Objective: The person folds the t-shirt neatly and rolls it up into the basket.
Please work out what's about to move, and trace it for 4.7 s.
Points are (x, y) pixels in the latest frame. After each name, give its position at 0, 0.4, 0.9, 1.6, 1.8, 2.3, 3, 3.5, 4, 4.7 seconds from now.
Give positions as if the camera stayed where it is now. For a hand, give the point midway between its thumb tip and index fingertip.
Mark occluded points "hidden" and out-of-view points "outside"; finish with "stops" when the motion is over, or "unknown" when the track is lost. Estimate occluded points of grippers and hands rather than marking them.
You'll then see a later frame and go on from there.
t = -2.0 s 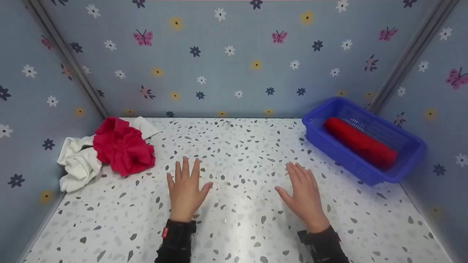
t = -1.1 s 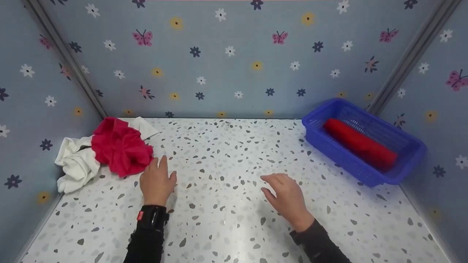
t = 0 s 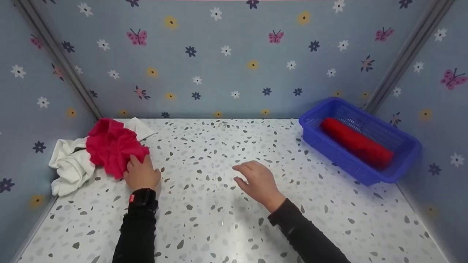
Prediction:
pink t-shirt: (116, 148) (116, 148) (115, 147) (125, 150) (130, 154) (151, 167) (172, 168) (191, 182) (216, 176) (225, 164)
left hand: (146, 159) (137, 160) (138, 155) (160, 148) (169, 148) (188, 153) (205, 163) (201, 162) (185, 157) (172, 146)
right hand: (229, 170) (223, 171) (221, 170) (221, 160) (223, 159) (221, 161) (215, 165) (222, 168) (250, 143) (267, 118)

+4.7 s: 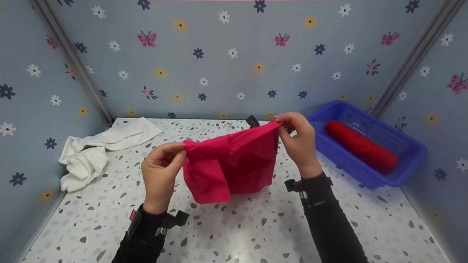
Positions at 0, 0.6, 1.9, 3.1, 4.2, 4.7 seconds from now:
pink t-shirt: (231, 162) (224, 175) (230, 179) (228, 178) (200, 179) (199, 179)
left hand: (180, 144) (169, 151) (218, 174) (209, 173) (150, 147) (149, 145)
right hand: (272, 119) (244, 154) (266, 159) (271, 159) (250, 172) (250, 172)

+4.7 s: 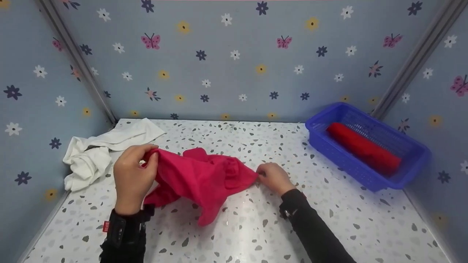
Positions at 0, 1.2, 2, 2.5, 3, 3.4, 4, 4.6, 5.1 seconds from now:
pink t-shirt: (201, 180) (214, 165) (221, 161) (228, 164) (238, 168) (236, 179) (224, 84) (231, 140) (231, 143)
left hand: (151, 145) (126, 135) (126, 137) (129, 144) (133, 149) (161, 134) (134, 71) (162, 140) (159, 149)
right hand: (252, 173) (317, 137) (338, 138) (352, 139) (368, 138) (312, 133) (345, 79) (308, 132) (311, 143)

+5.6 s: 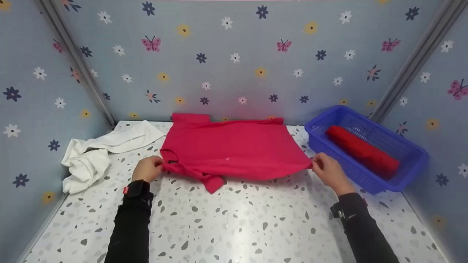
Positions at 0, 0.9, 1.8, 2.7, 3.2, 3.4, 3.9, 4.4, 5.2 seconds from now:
pink t-shirt: (233, 150) (232, 153) (232, 153) (233, 156) (234, 159) (234, 159) (236, 161) (237, 165) (239, 173)
left hand: (158, 163) (203, 180) (206, 187) (200, 185) (197, 188) (192, 185) (178, 175) (173, 169) (167, 168)
right hand: (308, 160) (303, 171) (301, 181) (302, 188) (305, 193) (305, 192) (306, 191) (309, 194) (313, 208)

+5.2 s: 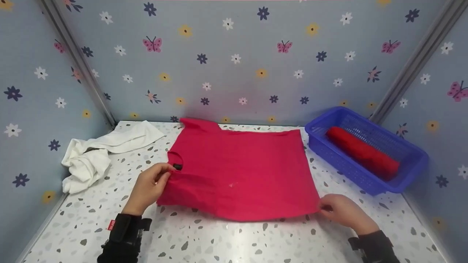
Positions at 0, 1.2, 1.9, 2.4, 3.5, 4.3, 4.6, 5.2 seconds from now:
left hand: (168, 169) (171, 176) (168, 175) (166, 162) (161, 149) (166, 147) (167, 147) (170, 147)
right hand: (314, 209) (320, 220) (320, 217) (321, 203) (320, 184) (317, 180) (316, 179) (312, 176)

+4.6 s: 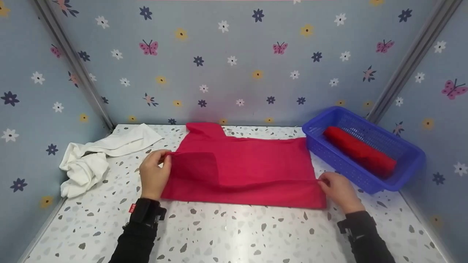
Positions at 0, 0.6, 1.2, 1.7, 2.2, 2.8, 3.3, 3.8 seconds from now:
left hand: (164, 150) (168, 149) (169, 151) (165, 161) (167, 177) (169, 191) stops
right hand: (313, 179) (310, 176) (310, 177) (309, 182) (308, 191) (306, 200) stops

